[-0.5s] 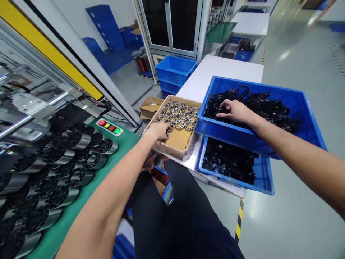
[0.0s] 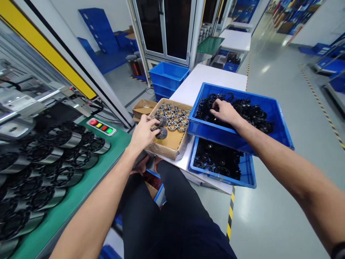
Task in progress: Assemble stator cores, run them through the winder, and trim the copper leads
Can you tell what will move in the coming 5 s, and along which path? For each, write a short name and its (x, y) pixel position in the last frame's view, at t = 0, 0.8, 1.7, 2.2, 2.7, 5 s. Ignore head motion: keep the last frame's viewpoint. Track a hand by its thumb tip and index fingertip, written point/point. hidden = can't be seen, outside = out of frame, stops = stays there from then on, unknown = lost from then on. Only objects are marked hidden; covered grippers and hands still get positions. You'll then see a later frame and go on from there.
steel stator core: (162, 121) (132, 222) hidden hidden (93, 227) (104, 234)
steel stator core: (161, 132) (135, 249) hidden hidden (103, 253) (128, 241)
black plastic end cap: hidden (155, 191) (99, 239) (106, 238) (103, 219) (103, 227)
black plastic end cap: hidden (168, 202) (113, 237) (116, 238) (119, 230) (129, 228)
left hand: (161, 130)/(160, 126) (112, 229)/(139, 200) unknown
right hand: (208, 113)/(211, 109) (154, 207)/(161, 201) outside/(89, 228) outside/(92, 235) (115, 250)/(123, 234) outside/(121, 225)

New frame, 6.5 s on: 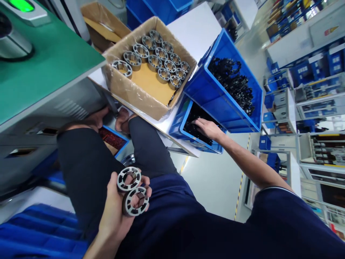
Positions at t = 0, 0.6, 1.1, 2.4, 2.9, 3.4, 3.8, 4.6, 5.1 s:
steel stator core: (129, 179) (120, 186) (59, 228) (50, 199) (64, 189) (41, 197) (44, 205) (63, 190) (40, 199)
steel stator core: (136, 201) (118, 221) (82, 258) (80, 227) (80, 224) (68, 229) (63, 240) (77, 225) (58, 236)
black plastic end cap: hidden (101, 191) (30, 246) hidden hidden hidden (14, 217) hidden hidden
black plastic end cap: hidden (151, 178) (70, 224) (68, 186) (79, 177) (62, 183) (67, 192) (79, 179) (54, 188)
black plastic end cap: hidden (167, 177) (110, 235) (130, 193) (92, 216) (87, 215) (87, 223) (88, 218) (76, 222)
left hand: (124, 168)/(140, 174) (140, 193)/(123, 165) (62, 255)/(64, 200) (24, 204)/(91, 182) (35, 186)/(94, 177) (10, 199)/(79, 186) (25, 214)/(61, 178) (44, 185)/(82, 182) outside/(71, 170)
right hand: (193, 130)/(191, 125) (154, 167)/(145, 161) (94, 257)/(42, 227) (116, 191)/(89, 172) (106, 208)/(76, 225) (97, 246)/(90, 190) (96, 245)/(94, 201) (102, 235)/(68, 219) (116, 237)/(81, 204)

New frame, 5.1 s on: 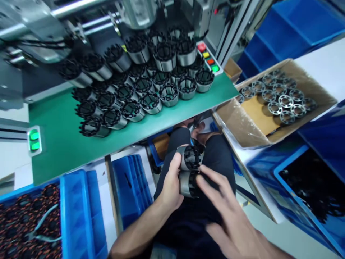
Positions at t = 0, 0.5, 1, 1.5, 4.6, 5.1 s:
steel stator core: (186, 158) (202, 151) (187, 66) (188, 70) hidden hidden
steel stator core: (186, 183) (214, 165) hidden hidden hidden hidden
black plastic end cap: (192, 157) (183, 151) (187, 63) (188, 67) hidden hidden
steel stator core: (239, 98) (239, 98) (239, 98) (239, 98) (192, 187) (195, 187)
left hand: (180, 150)/(193, 151) (212, 161)/(200, 127) (194, 77)/(188, 52) (196, 77)/(190, 55) (216, 216)/(200, 163) unknown
right hand: (206, 216)/(208, 176) (239, 182)/(230, 148) (199, 194)/(192, 183) (205, 187)/(196, 176) (201, 217)/(211, 180) (203, 213)/(213, 185)

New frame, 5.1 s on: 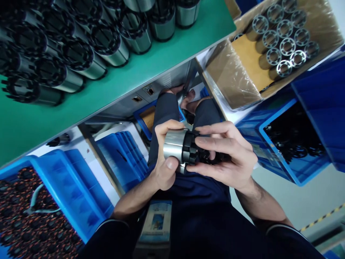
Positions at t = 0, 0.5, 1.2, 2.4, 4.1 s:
steel stator core: (176, 147) (179, 148) (160, 129) (154, 127) (192, 138)
steel stator core: hidden hidden (172, 154) (164, 150) (202, 156)
black plastic end cap: (190, 147) (192, 149) (173, 127) (168, 125) hidden
black plastic end cap: (215, 156) (213, 158) (196, 160) (183, 153) hidden
right hand: (186, 169)/(195, 140) (183, 170)/(193, 140) (185, 170)/(193, 149) (175, 175)/(183, 139) (260, 120)/(264, 116)

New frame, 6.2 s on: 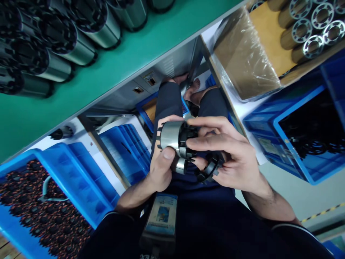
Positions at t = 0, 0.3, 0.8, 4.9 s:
right hand: (190, 164)/(184, 144) (185, 166)/(189, 136) (186, 166)/(190, 136) outside

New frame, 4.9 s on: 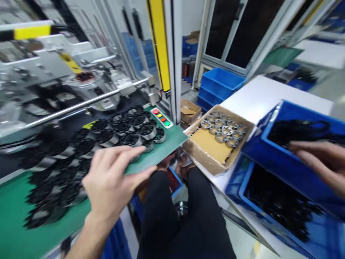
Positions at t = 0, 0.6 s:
left hand: (153, 158)/(143, 146) (214, 123)/(212, 118)
right hand: (297, 143)/(290, 136) (264, 143)/(262, 132)

